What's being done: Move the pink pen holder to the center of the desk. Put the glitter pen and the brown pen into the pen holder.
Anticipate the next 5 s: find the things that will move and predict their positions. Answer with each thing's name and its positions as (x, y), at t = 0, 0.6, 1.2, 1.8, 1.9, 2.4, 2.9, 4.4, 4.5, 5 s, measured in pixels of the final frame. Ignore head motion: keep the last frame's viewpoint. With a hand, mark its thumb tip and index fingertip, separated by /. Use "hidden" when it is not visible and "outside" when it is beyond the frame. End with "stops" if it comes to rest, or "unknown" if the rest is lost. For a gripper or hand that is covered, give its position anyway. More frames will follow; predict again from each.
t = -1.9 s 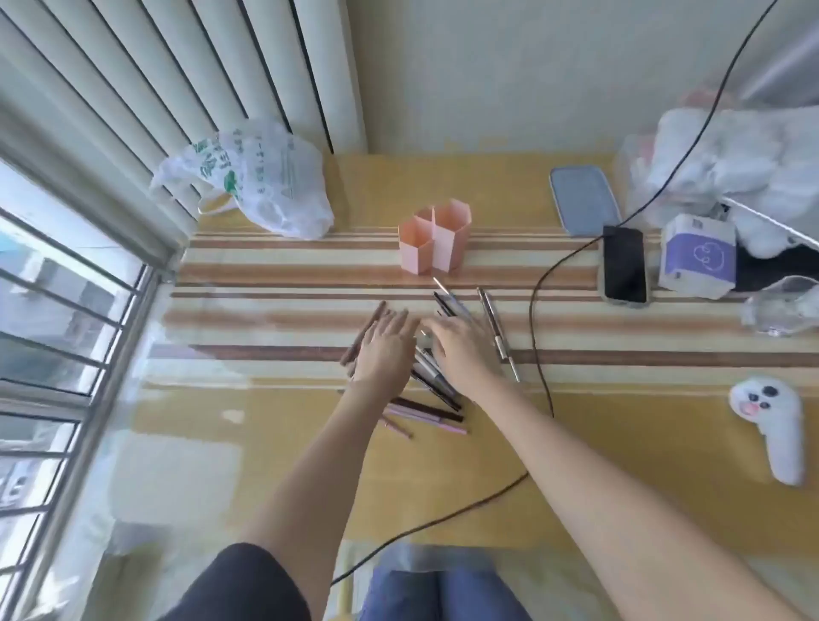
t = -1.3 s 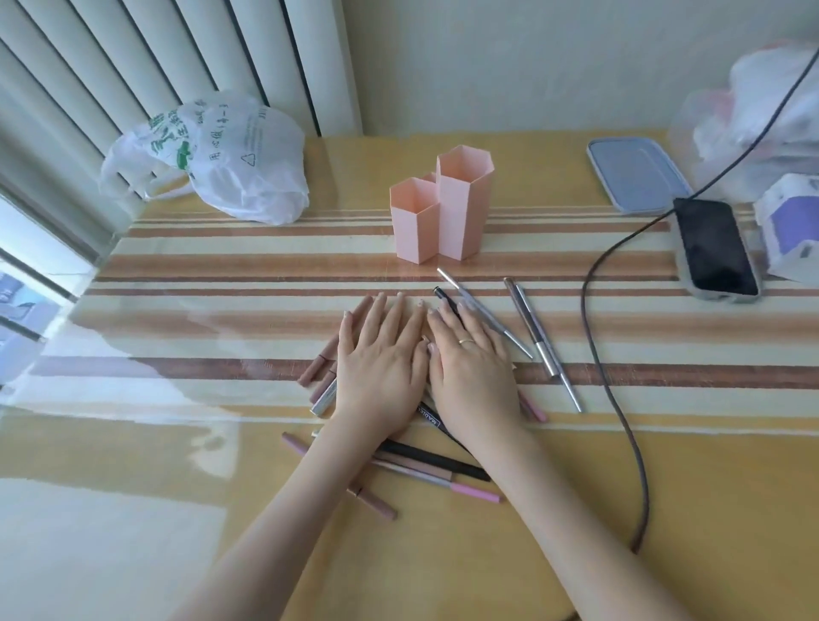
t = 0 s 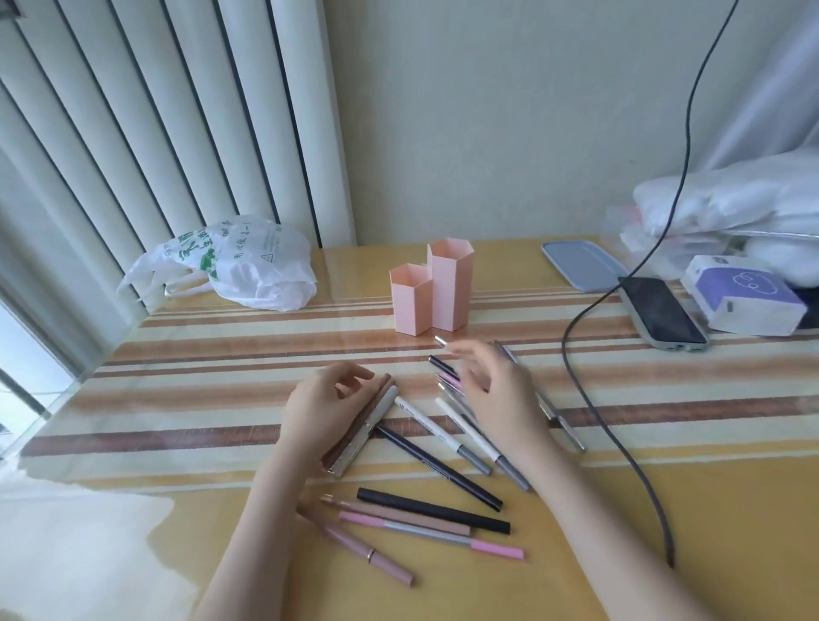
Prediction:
pink hexagonal pen holder: (433, 288) (416, 295) (427, 342) (416, 344) stops
silver glitter pen: (363, 430) (363, 430) (363, 430) (358, 468) (361, 468) (402, 407) (384, 405) (399, 366) (406, 349) (403, 310)
rosy brown pen: (360, 424) (360, 424) (360, 424) (403, 404) (403, 406) (402, 382) (400, 353) (358, 365) (346, 373) (373, 348)
rosy brown pen: (349, 429) (349, 429) (349, 429) (399, 396) (400, 397) (393, 378) (385, 356) (340, 396) (335, 372) (367, 348)
left hand: (382, 378)/(376, 380) (388, 373)/(380, 382) (405, 416)/(389, 408) (412, 425)/(385, 425) (410, 424)/(383, 424) (411, 401)/(393, 404) (404, 348)/(416, 370) (382, 349)/(387, 369) (369, 338)/(370, 349) (394, 348)/(367, 363)
right hand: (459, 366)/(445, 345) (418, 300)/(442, 274) (433, 354)/(464, 326) (461, 340)/(493, 291) (470, 345)/(473, 311) (448, 371)/(434, 364) (409, 363)/(408, 349) (441, 337)/(442, 326) (454, 321)/(456, 310) (420, 277)/(435, 275)

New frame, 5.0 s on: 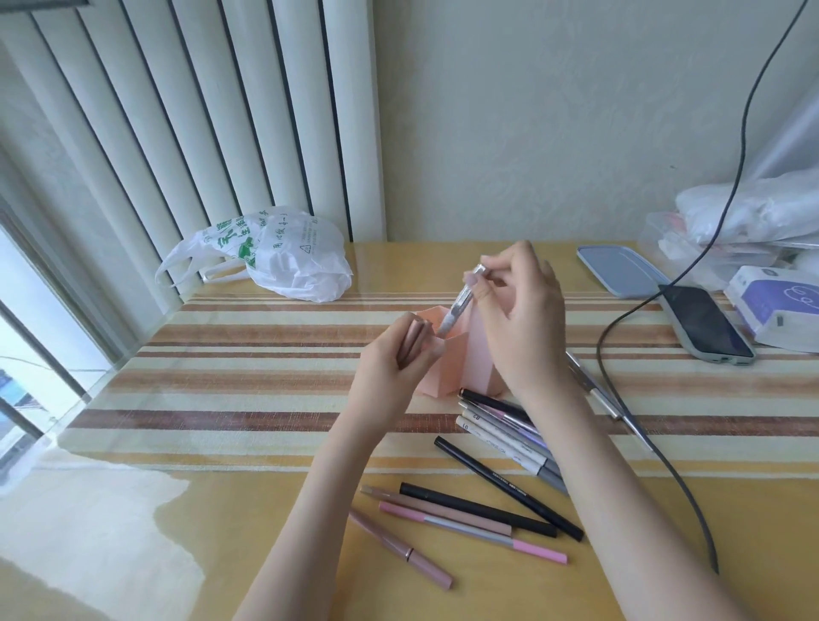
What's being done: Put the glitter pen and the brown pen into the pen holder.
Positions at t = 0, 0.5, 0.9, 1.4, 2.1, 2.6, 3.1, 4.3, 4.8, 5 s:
pink hexagonal pen holder: (461, 352) (461, 352) (461, 352) (461, 352) (461, 352) (461, 352) (461, 352) (461, 352) (461, 352) (440, 361)
silver glitter pen: (459, 305) (437, 333) stops
rosy brown pen: (418, 342) (405, 338) (394, 332) (408, 344) (407, 361) (446, 300) (452, 275) (453, 345) stops
rosy brown pen: (408, 342) (395, 338) (383, 335) (397, 344) (389, 372) (370, 369) (358, 344) (451, 274) (430, 333) (437, 335)
black pen with gold cap: (496, 406) (496, 406) (506, 405) (500, 440) stops
left hand: (437, 343)/(409, 357) (423, 338)/(404, 350) (414, 334)/(397, 345) (426, 352)/(404, 361) (414, 329)/(420, 324) (405, 318)/(423, 322) (349, 296)/(358, 263) (394, 307)/(391, 303) (454, 371)/(423, 307) (444, 368)/(428, 319)
right hand: (471, 273)/(485, 272) (458, 282)/(453, 259) (476, 403)/(493, 380) (459, 436)/(470, 425) (429, 286)/(419, 289) (488, 255)/(480, 262) (437, 271)/(438, 274) (459, 254)/(480, 230) (423, 309)/(411, 283) (435, 299)/(425, 262)

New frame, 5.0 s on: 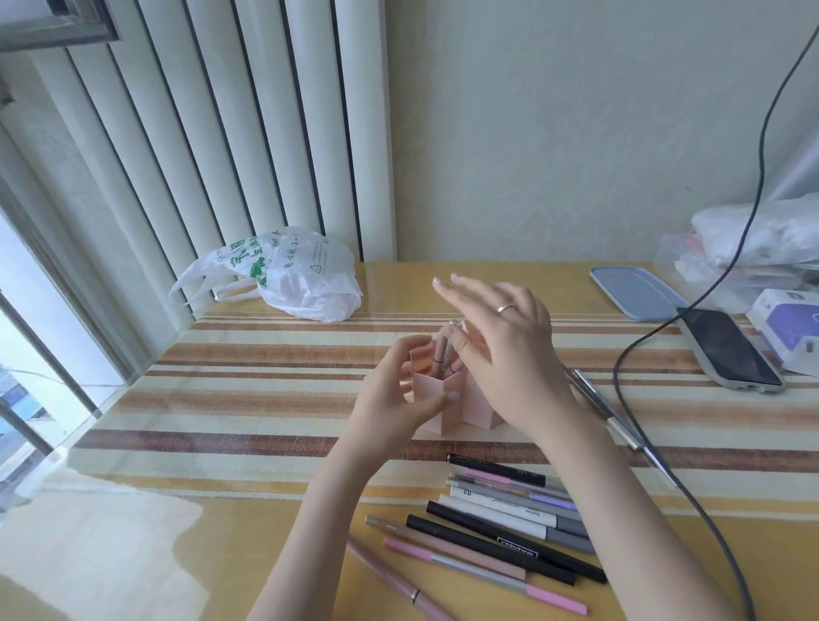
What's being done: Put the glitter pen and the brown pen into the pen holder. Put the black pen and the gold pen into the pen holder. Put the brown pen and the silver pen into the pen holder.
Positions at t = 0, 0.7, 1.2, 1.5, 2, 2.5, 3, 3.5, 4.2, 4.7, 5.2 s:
pink hexagonal pen holder: (450, 392) (471, 415) (457, 408) (457, 408) (449, 417) (450, 421) (464, 405) (458, 386) stops
black pen with gold cap: (505, 472) (509, 460) (535, 392) (504, 346) (449, 344) (449, 361) stops
dark brown pen with metallic cap: (601, 410) (601, 410) hidden hidden hidden hidden hidden hidden (577, 401) (580, 412) (499, 357)
left hand: (455, 394)/(439, 342) (465, 408)/(470, 408) (513, 412)/(500, 419) (427, 386)/(400, 319) (476, 411)/(441, 347) (451, 369)/(454, 363) (468, 396)/(460, 347) (478, 410)/(429, 345) (549, 482)/(556, 456) (509, 417)/(521, 378) (477, 399)/(418, 334)
right hand: (445, 323)/(436, 285) (511, 462)/(517, 459) (538, 379)/(525, 373) (526, 312)/(555, 276) (473, 304)/(467, 287) (458, 328)/(450, 334) (507, 283)/(474, 298) (544, 408)/(537, 400) (602, 415)/(601, 404) (579, 407)/(581, 383) (506, 336)/(526, 311)

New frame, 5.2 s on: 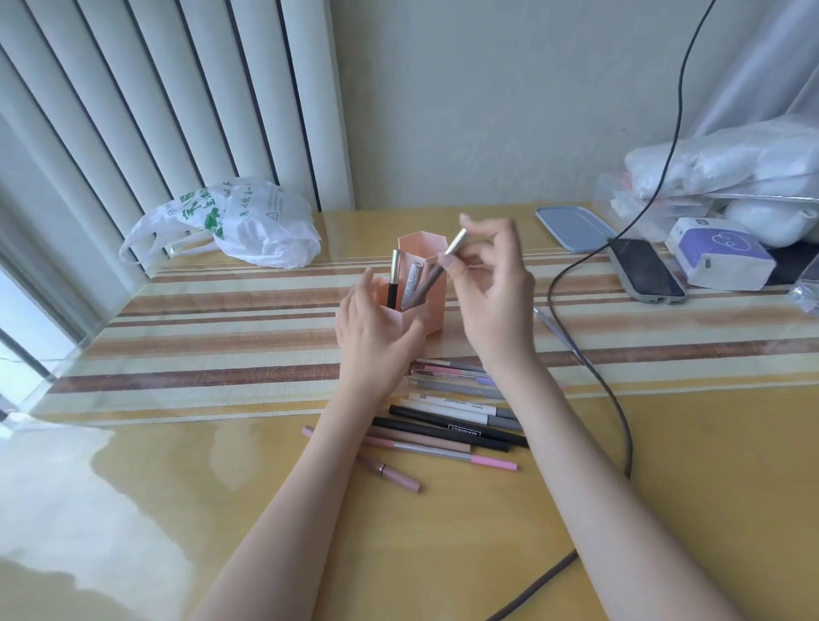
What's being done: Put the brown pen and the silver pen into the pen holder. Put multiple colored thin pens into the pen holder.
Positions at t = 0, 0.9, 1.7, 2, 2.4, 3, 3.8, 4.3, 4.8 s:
dark brown pen with metallic cap: (438, 268) (422, 297) stops
thin gray pen with silver ends: (557, 330) (521, 320) (488, 331) (503, 338) (501, 348) (485, 369) (479, 314) (460, 311) (453, 292)
thin purple pen: (476, 379) (476, 379) (476, 379) (476, 379) (476, 379) (476, 379) (482, 314) (467, 308) (463, 295)
thin pink and silver pen: (454, 373) (454, 373) (454, 373) (454, 373) (454, 373) (454, 373) (495, 314) (471, 302) (465, 285)
gray pencil: (458, 388) (458, 388) (458, 388) (458, 388) (458, 388) (483, 400) (484, 342) (490, 338) (467, 375)
left hand: (425, 312)/(372, 264) (435, 310)/(389, 274) (469, 335)/(476, 298) (464, 332)/(475, 314) (455, 333)/(463, 322) (471, 379)/(474, 364) (474, 335)/(483, 339) (457, 326)/(475, 334) (451, 314)/(471, 314)
right hand: (446, 254)/(462, 230) (539, 322)/(532, 310) (501, 287)/(506, 283) (522, 287)/(522, 310) (498, 393)/(510, 370) (492, 399)/(500, 393) (505, 299)/(487, 298) (519, 310)/(526, 308) (487, 336)/(497, 338)

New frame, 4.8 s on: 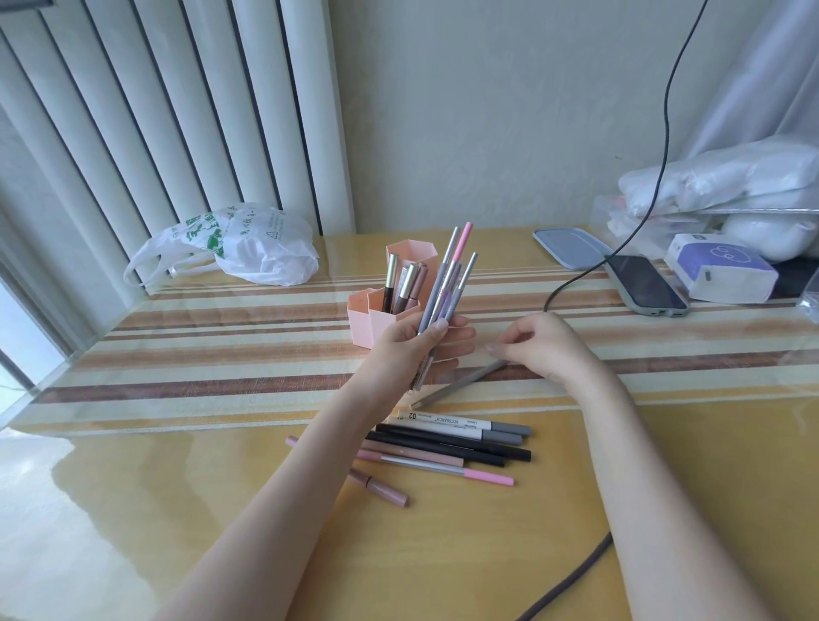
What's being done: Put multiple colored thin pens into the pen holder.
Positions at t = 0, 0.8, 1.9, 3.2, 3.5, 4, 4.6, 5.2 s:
thin gray pen with silver ends: (438, 282) (395, 242) (519, 233) (363, 215) (342, 219) (338, 232) (374, 227) (356, 218)
thin gray pen with silver ends: hidden (494, 287) hidden hidden (459, 257) stops
thin purple pen: (454, 297) (406, 256) (379, 255) (396, 241) (449, 207) (439, 253) stops
thin pink and silver pen: (449, 271) (403, 223) (361, 247) (397, 205) (373, 212) (369, 218) (403, 214) (439, 248)
left hand: (444, 320)/(464, 320) (402, 285)/(412, 310) (371, 300)/(364, 323) (383, 262)/(395, 286) (362, 265)/(387, 268) (361, 267)/(369, 272) (385, 267)/(402, 273) (361, 256)/(369, 296)
right hand: (483, 346)/(494, 349) (533, 256)/(558, 240) (569, 219)/(612, 212) (397, 217)/(409, 187) (488, 152)/(510, 137) (443, 242)/(449, 238) (411, 191)/(418, 180) (447, 228)/(457, 232)

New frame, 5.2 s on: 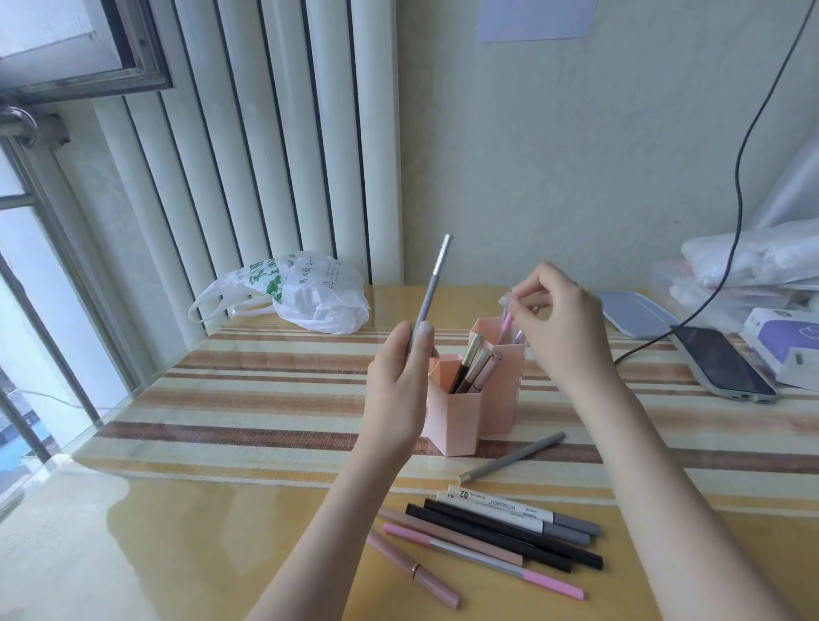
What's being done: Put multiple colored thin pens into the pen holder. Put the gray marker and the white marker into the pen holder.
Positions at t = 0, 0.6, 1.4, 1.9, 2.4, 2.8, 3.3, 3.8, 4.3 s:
thin gray pen with silver ends: (430, 292) (478, 291) (491, 316) (500, 318) stops
thin pink and silver pen: (505, 320) (523, 333) stops
gray pencil: (513, 457) (513, 457) (513, 457) (509, 458) (542, 392) (539, 344) (475, 334) (460, 358) (477, 359)
left hand: (424, 321)/(428, 362) (450, 332)/(469, 335) (441, 357)/(440, 358) (450, 356)/(445, 360) (431, 361)/(439, 379) (447, 358)/(468, 368) (433, 369)/(454, 364) (444, 371)/(452, 363) (437, 354)/(436, 374)
right hand: (509, 295)/(520, 301) (499, 259)/(505, 240) (500, 291)/(494, 288) (551, 440)/(533, 420) (594, 367)/(584, 365) (579, 297)/(603, 296) (494, 285)/(504, 282) (476, 336)/(468, 329) (502, 505)/(509, 474)

